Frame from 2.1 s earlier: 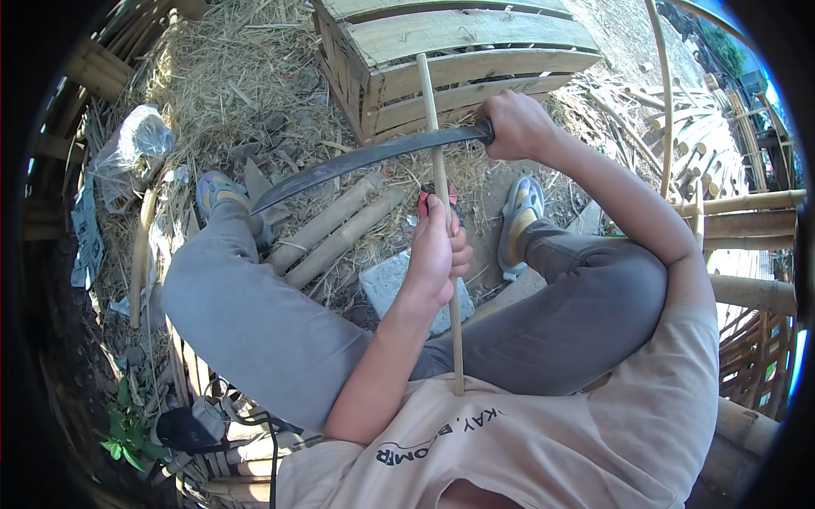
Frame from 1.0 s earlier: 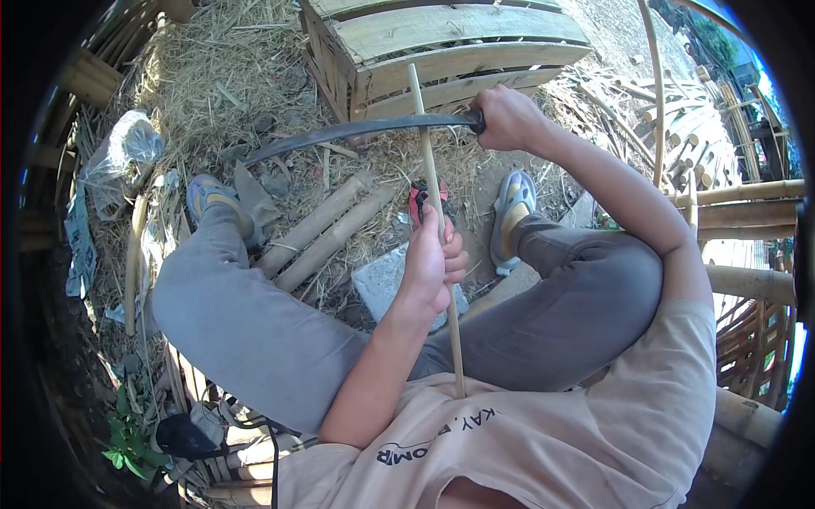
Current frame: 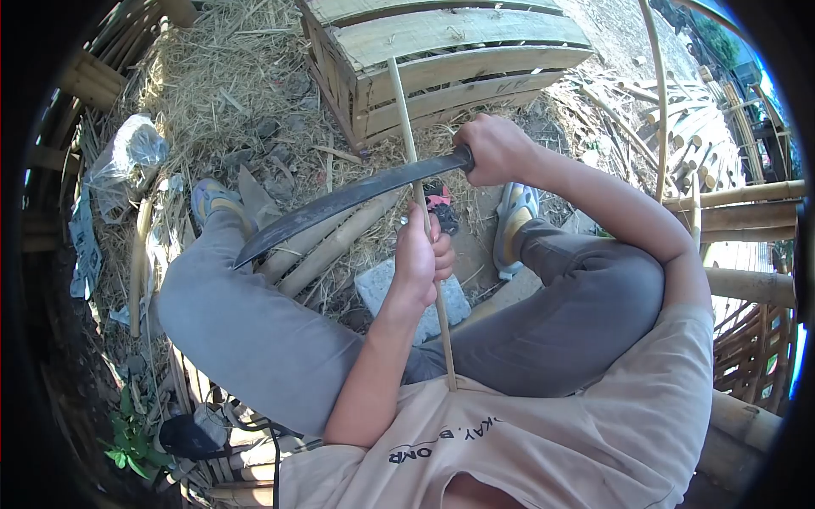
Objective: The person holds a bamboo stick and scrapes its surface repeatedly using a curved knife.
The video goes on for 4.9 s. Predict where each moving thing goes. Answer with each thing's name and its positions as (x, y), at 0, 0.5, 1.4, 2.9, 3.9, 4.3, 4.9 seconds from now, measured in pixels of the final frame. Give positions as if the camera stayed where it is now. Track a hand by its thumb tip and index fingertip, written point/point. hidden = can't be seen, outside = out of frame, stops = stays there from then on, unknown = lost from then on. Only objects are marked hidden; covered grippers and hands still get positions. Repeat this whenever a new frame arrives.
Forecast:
long curved knife: (359, 191) (360, 185) (365, 161) (342, 185) (349, 192) (355, 194) (368, 144)
left hand: (407, 200)/(431, 233) (413, 200)/(432, 233) (410, 201)/(433, 233) (412, 205)/(436, 235) (418, 205)/(440, 236) (419, 208)/(439, 237) (424, 203)/(448, 218)
right hand: (478, 164)/(475, 157) (481, 156)/(479, 146) (484, 151)/(475, 141) (469, 160)/(464, 151) (475, 167)/(467, 159) (473, 163)/(473, 151) (490, 145)/(480, 136)

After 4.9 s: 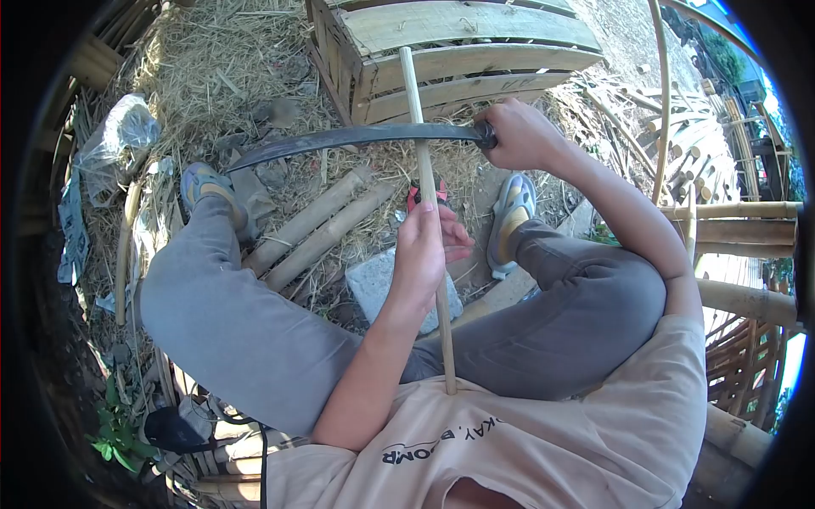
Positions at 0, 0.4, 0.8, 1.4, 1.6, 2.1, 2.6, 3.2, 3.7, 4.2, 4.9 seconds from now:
long curved knife: (369, 134) (345, 176) (362, 109) (345, 184) (344, 184) (353, 167) (393, 76) (351, 128) (344, 95) (333, 167) (332, 183)
left hand: (426, 199)/(450, 216) (419, 199)/(442, 215) (420, 198)/(444, 217) (418, 198)/(428, 221) (414, 197)/(426, 224) (415, 195)/(429, 223) (408, 200)/(424, 229) (410, 196)/(429, 228) (411, 201)/(432, 226) (413, 200)/(430, 228) (407, 202)/(414, 233)
right hand: (497, 143)/(487, 133) (477, 166)/(471, 159) (487, 129)/(487, 121) (481, 165)/(476, 158) (478, 157)/(474, 148) (484, 143)/(479, 131) (510, 115)/(502, 104) (481, 124)/(477, 113) (453, 130)/(465, 122) (460, 142)/(462, 134) (463, 147)/(464, 141)

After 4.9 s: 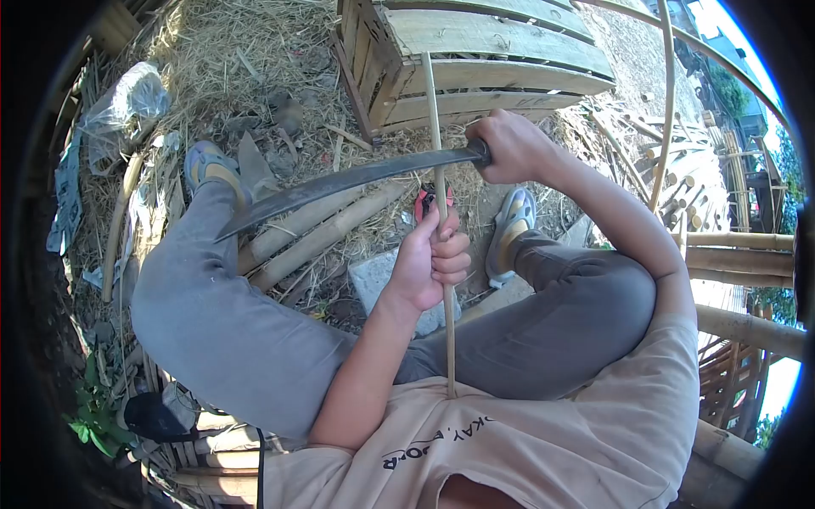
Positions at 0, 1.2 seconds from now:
long curved knife: (357, 176) (440, 54)
right hand: (489, 156)/(489, 151) (537, 115)/(532, 110)

